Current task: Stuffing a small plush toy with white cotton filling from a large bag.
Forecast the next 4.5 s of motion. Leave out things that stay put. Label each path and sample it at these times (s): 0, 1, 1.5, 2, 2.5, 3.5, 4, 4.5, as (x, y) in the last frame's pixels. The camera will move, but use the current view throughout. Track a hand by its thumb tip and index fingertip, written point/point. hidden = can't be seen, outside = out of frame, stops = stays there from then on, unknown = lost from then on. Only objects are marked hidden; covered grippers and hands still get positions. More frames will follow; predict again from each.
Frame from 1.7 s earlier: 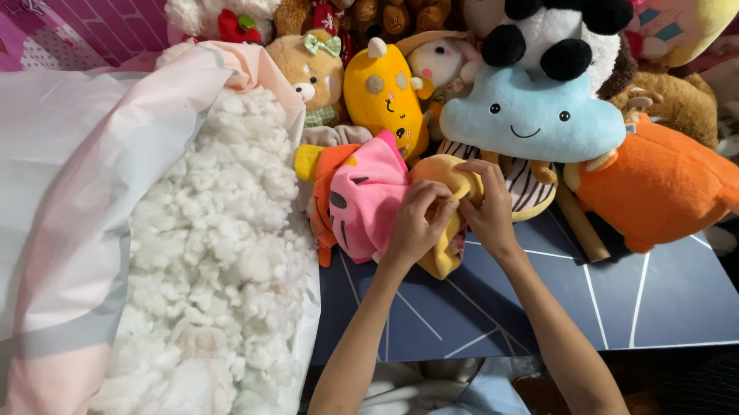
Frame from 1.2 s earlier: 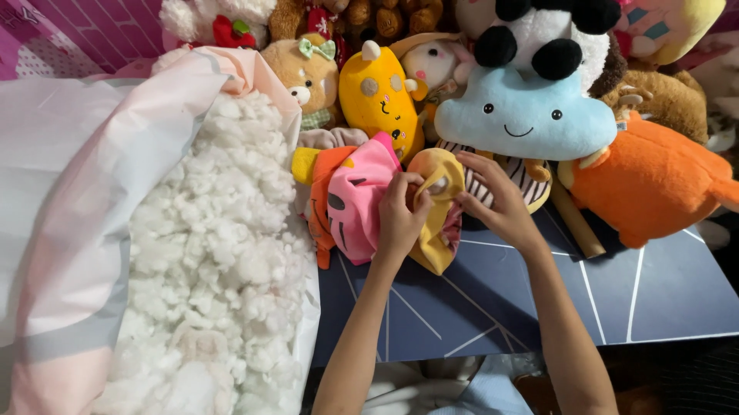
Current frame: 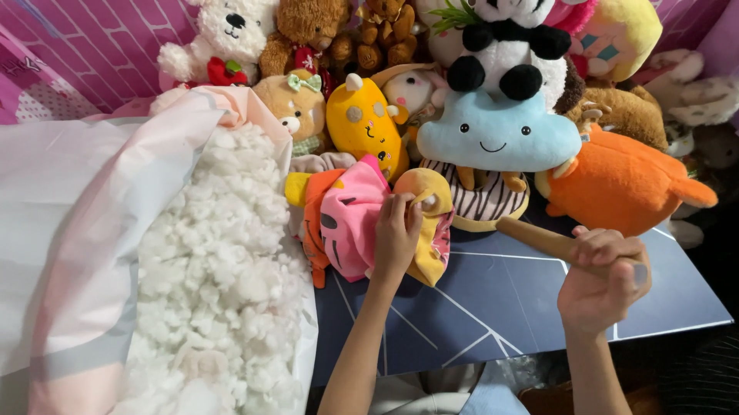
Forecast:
yellow and pink plush toy shell: (428, 222) (417, 205) (415, 199) (418, 209) (417, 205) (419, 210) (415, 189) (417, 186)
brown cardboard tube: (568, 248) (435, 245) (430, 227) (438, 219) (428, 247) (442, 249) (420, 248) (426, 241)
left hand: (416, 205)/(413, 202) (402, 202)/(400, 205) (404, 204)/(405, 199) (405, 201)/(407, 199) (407, 210)/(411, 207) (412, 206)/(416, 186) (413, 201)/(418, 202) (415, 200)/(425, 200)
right hand: (624, 263)/(598, 264) (438, 301)/(443, 296) (427, 258)/(428, 262) (451, 240)/(437, 252) (420, 296)/(421, 289) (451, 300)/(442, 298) (406, 296)/(412, 289) (420, 274)/(420, 272)

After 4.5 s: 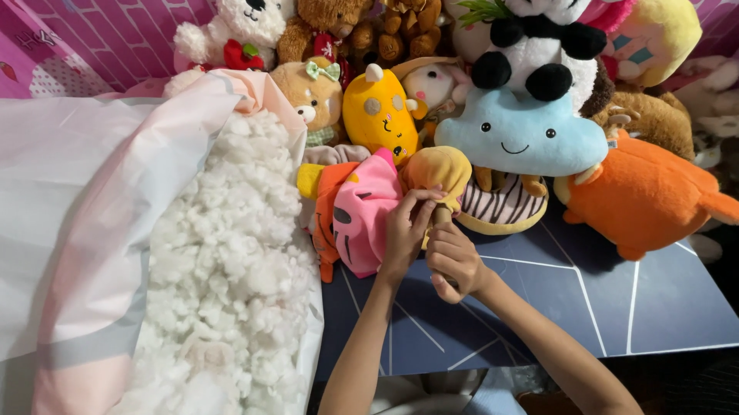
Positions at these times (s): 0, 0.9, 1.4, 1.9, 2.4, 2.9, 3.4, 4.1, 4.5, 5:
yellow and pink plush toy shell: (436, 184) (435, 188) (432, 193) (436, 201) (437, 201) (433, 192) (435, 197) (436, 204) (438, 211) (442, 211)
brown cardboard tube: (445, 242) (442, 245) (453, 241) (449, 268) (438, 244) (439, 233) (439, 242) (457, 263) (588, 261) (555, 241)
left hand: (434, 199)/(444, 199) (421, 196)/(431, 197) (428, 199)/(436, 193) (417, 199)/(420, 195) (414, 198)/(415, 197) (415, 193)/(419, 191) (421, 194)/(425, 194) (422, 199)/(424, 196) (428, 211)/(426, 188) (425, 212)/(435, 197)
right hand: (436, 277)/(435, 274) (428, 296)/(426, 287) (448, 276)/(442, 274) (452, 339)/(445, 322) (432, 295)/(427, 289) (435, 257)/(429, 259) (432, 286)/(429, 283) (463, 329)/(457, 320) (568, 297)/(585, 301) (533, 261)/(551, 246)

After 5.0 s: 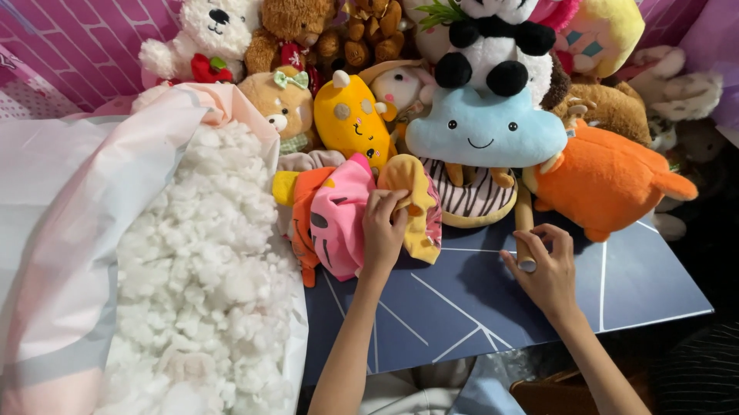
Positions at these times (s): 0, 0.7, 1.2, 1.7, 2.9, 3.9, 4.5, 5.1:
yellow and pink plush toy shell: (415, 207) (418, 201) (432, 194) (413, 205) (401, 211) (398, 221) stops
handful of white cotton filling: hidden hidden hidden hidden hidden hidden (272, 251) (467, 210)
left hand: (399, 210)/(408, 195) (428, 208)/(428, 203) (403, 202)/(390, 182) (379, 211)/(379, 190) (395, 205)/(389, 191) (261, 372)/(235, 347) (315, 359)/(287, 314) (363, 252)/(353, 216)
right hand: (505, 249)/(521, 233) (434, 201)/(437, 161) (482, 196)/(472, 167) (432, 199)/(426, 159) (407, 202)/(410, 165) (250, 312)/(208, 282) (288, 257)/(277, 247) (466, 220)/(466, 214)

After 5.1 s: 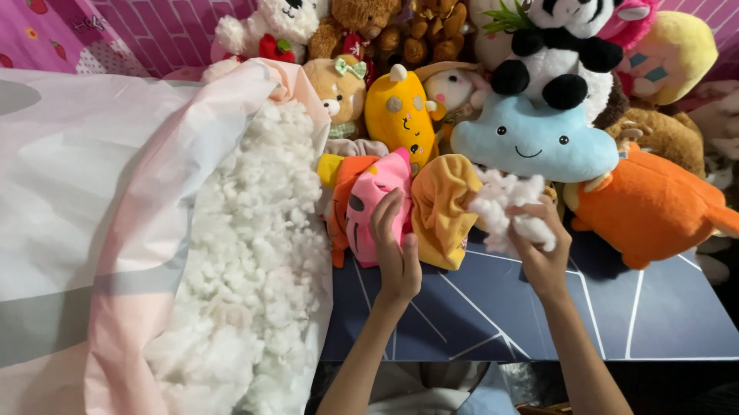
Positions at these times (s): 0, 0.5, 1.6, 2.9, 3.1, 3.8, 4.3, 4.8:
yellow and pink plush toy shell: (443, 210) (452, 204) (451, 203) stops
handful of white cotton filling: (510, 210) (502, 235) (480, 231) (474, 224) (473, 223) (467, 224) (473, 217) (483, 220)
left hand: (407, 233)/(401, 198) (455, 205)/(458, 202) (453, 200)/(453, 197) (457, 210)/(461, 192) (458, 212)/(467, 191) (457, 212)/(467, 194) (456, 209)/(463, 195) (463, 216)/(475, 198)
right hand: (508, 219)/(509, 214) (494, 253)/(502, 231) (463, 251)/(461, 247) (467, 210)/(457, 203) (473, 205)/(466, 198) (460, 227)/(458, 211) (467, 212)/(470, 210) (474, 207)/(478, 208)

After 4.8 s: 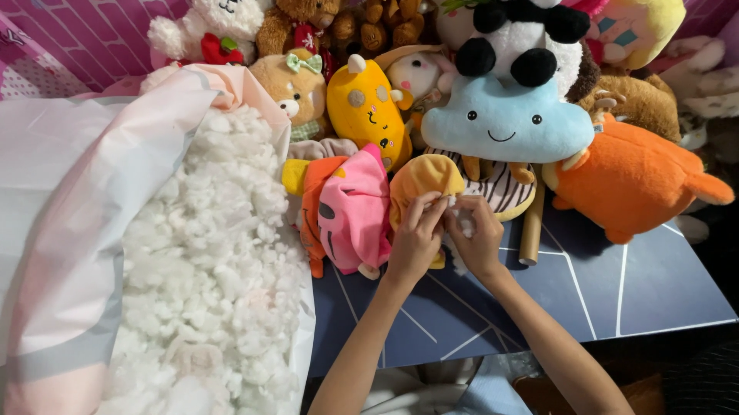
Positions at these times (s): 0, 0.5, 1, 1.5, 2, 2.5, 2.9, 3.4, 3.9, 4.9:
left hand: (440, 215)/(450, 197) (435, 210)/(447, 203) (452, 217)/(456, 202) (431, 209)/(435, 200) (408, 203)/(409, 195) (411, 205)/(409, 197) (432, 208)/(435, 198) (453, 222)/(456, 206) (435, 212)/(443, 189) (429, 203)/(425, 184)
right hand: (450, 205)/(454, 207) (447, 209)/(444, 208) (459, 204)/(474, 203) (451, 207)/(459, 195) (441, 209)/(449, 191) (442, 224)/(446, 220) (449, 210)/(446, 205) (451, 205)/(460, 182) (453, 201)/(470, 186) (448, 202)/(472, 168)

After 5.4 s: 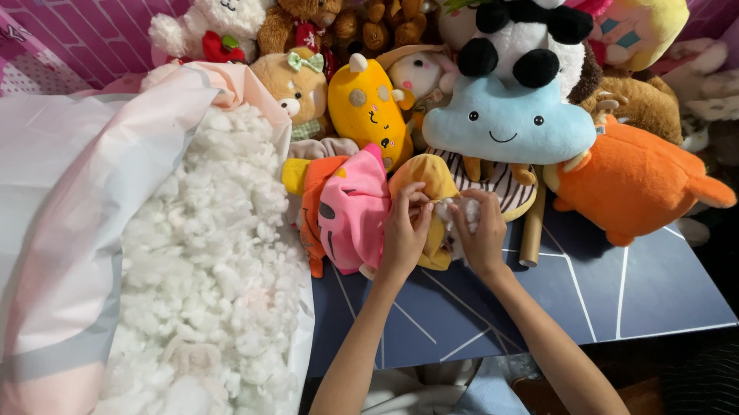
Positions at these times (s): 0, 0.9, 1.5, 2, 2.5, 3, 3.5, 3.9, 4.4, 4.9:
handful of white cotton filling: (460, 219) (445, 218) (440, 191) (437, 199) (444, 211) (455, 213) (432, 203) (437, 213) (442, 219) (442, 220)
left hand: (429, 204)/(423, 184) (427, 205)/(424, 187) (419, 199)/(408, 181) (417, 198)/(404, 177) (422, 205)/(417, 179) (439, 218)/(443, 186) (414, 198)/(404, 174) (417, 203)/(413, 178) (420, 210)/(420, 177) (421, 211)/(420, 176)
right hand: (451, 205)/(465, 194) (436, 207)/(437, 207) (431, 186)/(430, 178) (439, 201)/(437, 176) (436, 205)/(437, 198) (445, 209)/(447, 195) (442, 207)/(444, 189) (437, 206)/(440, 209) (442, 212)/(446, 200) (438, 217)/(437, 199)

